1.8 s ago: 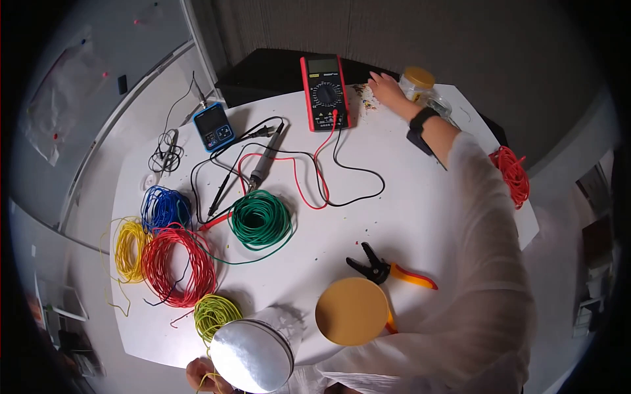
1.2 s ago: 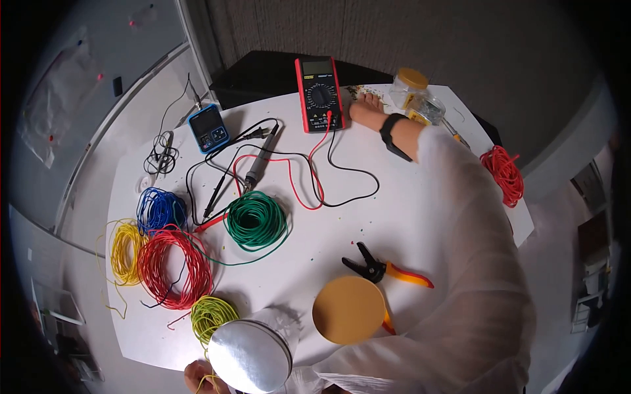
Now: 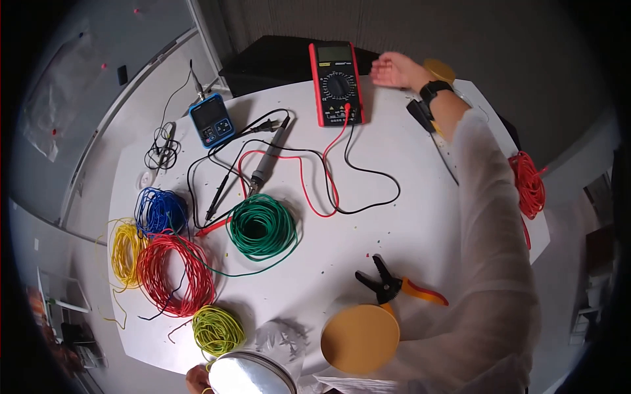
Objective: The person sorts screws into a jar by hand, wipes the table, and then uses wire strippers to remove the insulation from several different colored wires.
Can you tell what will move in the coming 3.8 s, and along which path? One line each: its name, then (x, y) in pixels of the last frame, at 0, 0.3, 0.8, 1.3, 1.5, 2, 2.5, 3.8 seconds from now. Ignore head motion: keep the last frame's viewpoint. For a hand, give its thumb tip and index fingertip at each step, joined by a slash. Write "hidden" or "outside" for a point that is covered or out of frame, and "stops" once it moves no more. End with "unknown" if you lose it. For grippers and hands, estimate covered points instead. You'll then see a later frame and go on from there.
red digital multimeter: (336, 84) (336, 84) (336, 84) (336, 84) (336, 84) (313, 87) (305, 82) (305, 82)
left hand: (195, 368)/(193, 364) (196, 369)/(194, 363) (195, 369)/(194, 363) (194, 373)/(193, 369) (196, 368)/(194, 364) (194, 370)/(191, 364) (191, 377)/(189, 371) (207, 364)/(204, 361)
right hand: (380, 55)/(377, 58) (381, 65)/(378, 75) (388, 104)/(405, 91) (361, 41)/(373, 37) (384, 85)/(403, 77) (371, 71)/(370, 63) (359, 64)/(354, 67) (439, 117)/(455, 87)

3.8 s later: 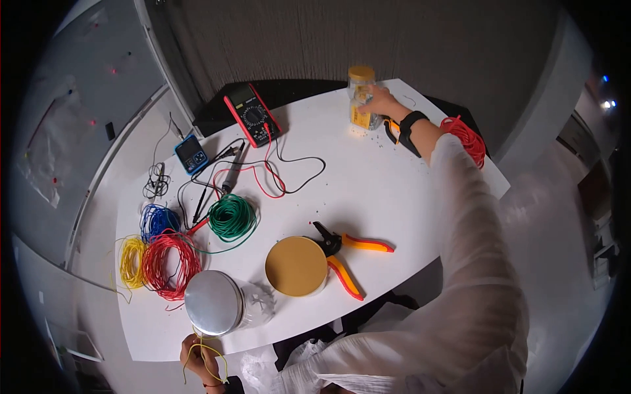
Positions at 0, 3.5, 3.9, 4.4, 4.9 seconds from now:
open screw jar with yellow label: (366, 108) (452, 209) (371, 141) (338, 120) (342, 119)
right hand: (359, 113)/(369, 86) (454, 225)/(478, 190) (370, 144)/(389, 113) (336, 126)/(353, 102) (399, 193)/(395, 184)

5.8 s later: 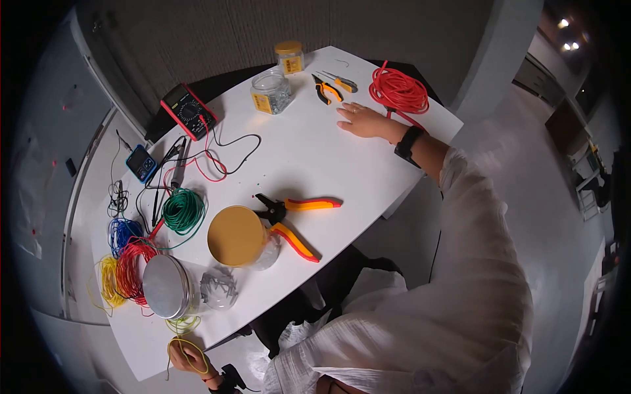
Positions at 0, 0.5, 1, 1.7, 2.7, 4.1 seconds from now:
open screw jar with yellow label: (271, 92) (271, 92) (271, 92) (271, 92) (268, 94) (262, 72)
right hand: (342, 125)/(341, 110) (438, 188)/(435, 173) (343, 140)/(338, 123) (411, 148)/(401, 140) (267, 105)/(270, 86) (257, 75)/(262, 50)

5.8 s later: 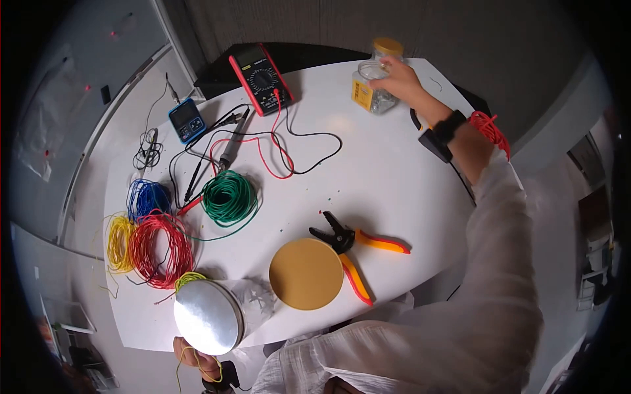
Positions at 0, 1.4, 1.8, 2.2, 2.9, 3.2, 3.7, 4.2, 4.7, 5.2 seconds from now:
open screw jar with yellow label: (375, 87) (361, 79) (361, 79) (361, 79) (361, 79) (361, 79) (370, 70) (385, 113) (380, 117) (380, 117)
round jar with wide gold lid: (307, 275) (307, 275) (299, 280) (317, 80) (310, 79) stops
tall clear jar with silver lid: (222, 312) (222, 312) (222, 312) (222, 312) (222, 312) (222, 312) (222, 312) (222, 312) (222, 312) (235, 265)
right hand: (370, 85)/(381, 62) (380, 236)/(378, 214) (310, 309)/(270, 269) (308, 88)/(309, 43) (296, 84)/(302, 53) (307, 50)/(323, 28) (363, 72)/(374, 46) (380, 115)/(391, 80) (244, 352)/(173, 326) (264, 327)/(185, 237)

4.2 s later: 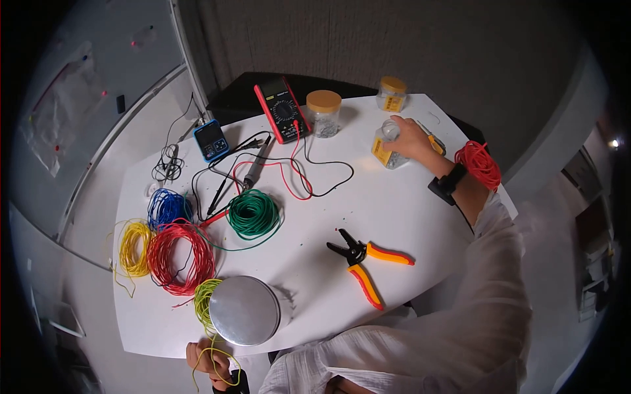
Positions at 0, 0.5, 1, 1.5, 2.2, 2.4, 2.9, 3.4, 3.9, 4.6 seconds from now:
open screw jar with yellow label: (391, 145) (395, 146) (395, 146) (395, 146) (389, 148) (379, 124) stops
tall clear jar with silver lid: (248, 310) (248, 310) (299, 246) (362, 84) (362, 95) stops
orange and red wire strippers: (361, 257) (361, 257) (361, 257) (361, 257) (361, 257) (361, 257) (361, 257) (416, 221) (426, 185) (426, 185)
left hand: (211, 349)/(207, 343) (213, 348)/(209, 343) (211, 349)/(209, 343) (211, 349)/(208, 345) (212, 349)/(209, 345) (212, 350)/(208, 345) (211, 348)/(207, 340) (213, 356)/(208, 350) (292, 376)/(295, 371) (302, 375)/(304, 371)
right hand: (387, 147)/(396, 116) (277, 344)/(216, 314) (325, 291)/(281, 212) (351, 72)/(362, 51) (384, 149)/(384, 117) (373, 129)/(376, 100) (388, 247)/(388, 241) (432, 237)/(434, 221) (402, 220)/(400, 195) (308, 317)/(284, 298)

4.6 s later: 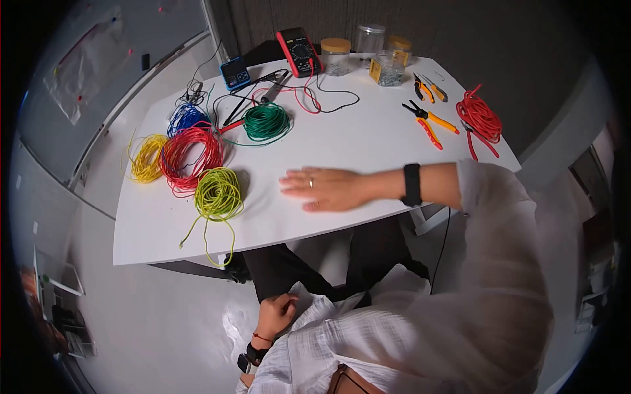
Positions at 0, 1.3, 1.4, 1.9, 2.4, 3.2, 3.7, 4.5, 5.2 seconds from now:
left hand: (293, 304)/(295, 299) (324, 276)/(327, 262) (321, 278)/(321, 262) (309, 280)/(306, 270) (284, 253)/(281, 246) (373, 284)/(375, 272) (180, 286)/(174, 269) (208, 261)/(207, 256) (218, 257)/(222, 253)
right hand: (305, 210)/(284, 191) (362, 246)/(354, 231) (360, 273)/(349, 266) (371, 268)/(366, 257) (395, 207)/(391, 206) (466, 260)/(468, 227) (452, 189)/(448, 175) (416, 91)/(425, 94) (464, 129)/(465, 118)

